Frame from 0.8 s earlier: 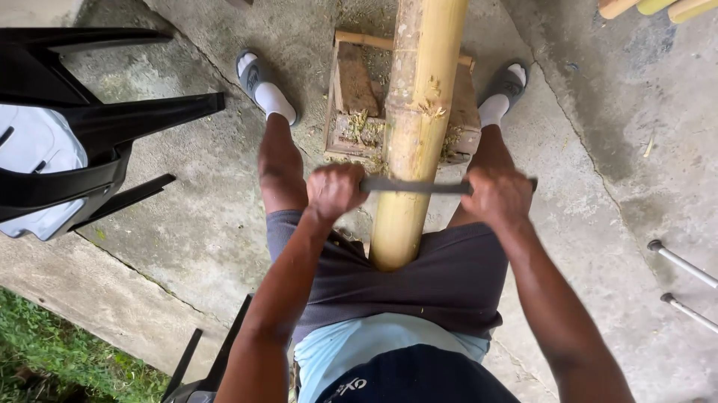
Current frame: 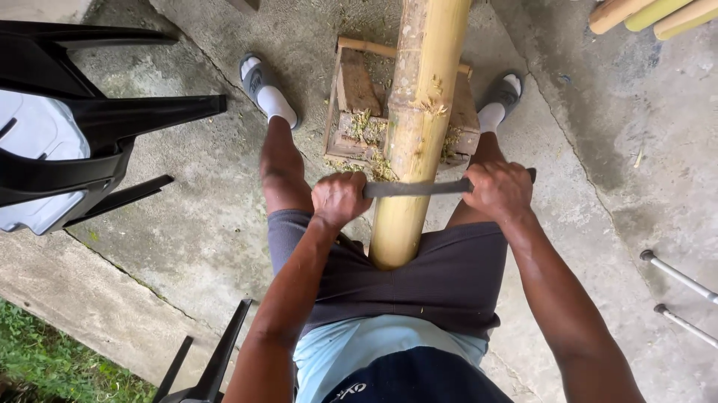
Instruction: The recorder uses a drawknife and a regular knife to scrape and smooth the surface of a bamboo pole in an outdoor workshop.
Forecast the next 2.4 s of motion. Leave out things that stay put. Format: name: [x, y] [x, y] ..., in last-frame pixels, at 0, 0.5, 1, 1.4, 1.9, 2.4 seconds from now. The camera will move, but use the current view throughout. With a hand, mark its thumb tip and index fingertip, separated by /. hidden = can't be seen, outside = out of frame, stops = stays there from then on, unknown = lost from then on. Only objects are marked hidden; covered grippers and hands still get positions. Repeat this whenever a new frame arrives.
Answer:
dark metal drawknife: [417, 188] [419, 194] [424, 139] [425, 137] [426, 143] [423, 134]
left hand: [372, 176]/[356, 187] [370, 169]/[354, 183] [364, 138]/[356, 148] [364, 126]/[357, 136] [368, 132]/[364, 132] [362, 118]/[355, 129]
right hand: [471, 172]/[474, 175] [471, 182]/[481, 182] [473, 154]/[482, 150] [470, 149]/[482, 147] [478, 141]/[484, 139] [473, 140]/[479, 142]

